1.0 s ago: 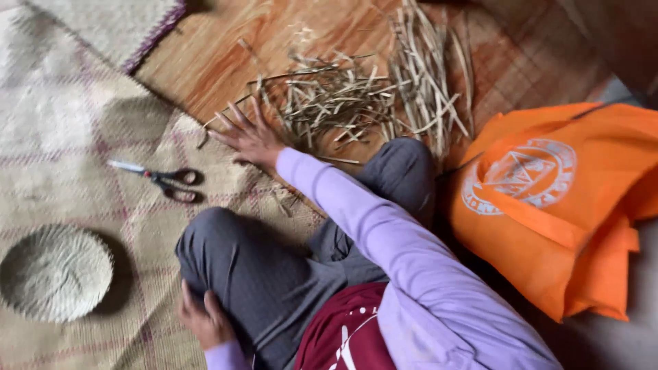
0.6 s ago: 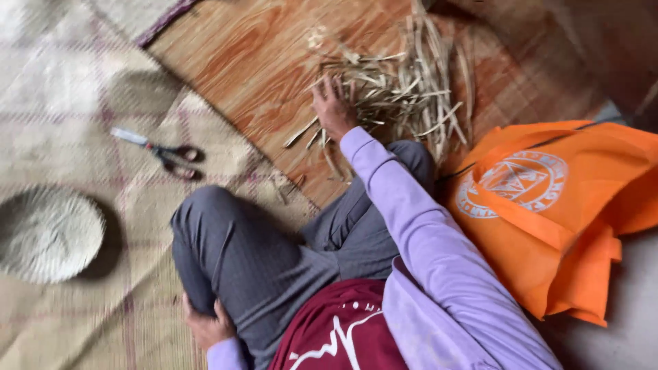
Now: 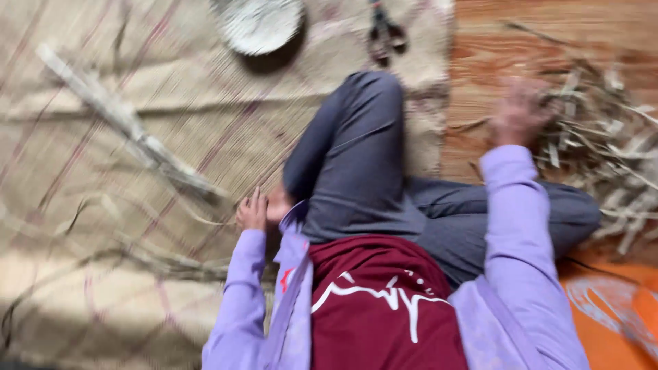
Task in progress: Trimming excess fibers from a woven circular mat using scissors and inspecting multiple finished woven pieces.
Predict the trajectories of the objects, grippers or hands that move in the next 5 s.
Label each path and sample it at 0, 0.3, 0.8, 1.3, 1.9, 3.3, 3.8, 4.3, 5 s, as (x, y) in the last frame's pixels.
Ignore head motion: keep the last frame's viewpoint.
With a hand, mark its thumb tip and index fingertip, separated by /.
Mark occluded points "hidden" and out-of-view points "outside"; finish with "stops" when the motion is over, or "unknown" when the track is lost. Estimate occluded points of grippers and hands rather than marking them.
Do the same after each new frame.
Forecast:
pile of short fiber trimmings: (596, 118) (584, 112) (618, 94) stops
bundle of long straight fibers: (134, 128) (141, 122) (151, 111) (162, 106) stops
left hand: (266, 193)/(259, 184) (215, 187)/(211, 190) (219, 141)/(188, 140) (283, 146)/(264, 129) (312, 158)/(312, 161) (277, 176)/(277, 168) (271, 185)/(261, 173) (338, 128)/(342, 103) (374, 152)/(365, 129)
right hand: (515, 98)/(531, 84) (480, 102)/(491, 74) (495, 156)/(508, 133) (380, 194)/(379, 188) (388, 195)/(388, 176) (384, 241)/(384, 231) (393, 247)/(385, 234) (399, 235)/(383, 217) (384, 225)/(390, 216)

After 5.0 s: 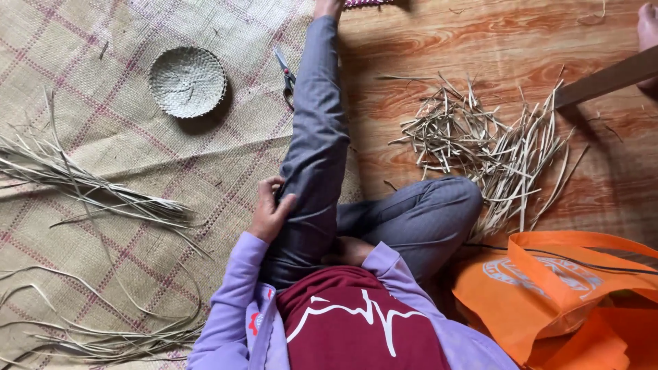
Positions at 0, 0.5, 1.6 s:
round woven mat: (187, 82) (187, 82) (305, 63)
left hand: (294, 197)/(284, 181) (290, 141)/(287, 129) (289, 133)/(268, 109)
right hand: (317, 261)/(324, 256) (319, 262)/(333, 257) (352, 124)/(370, 107)

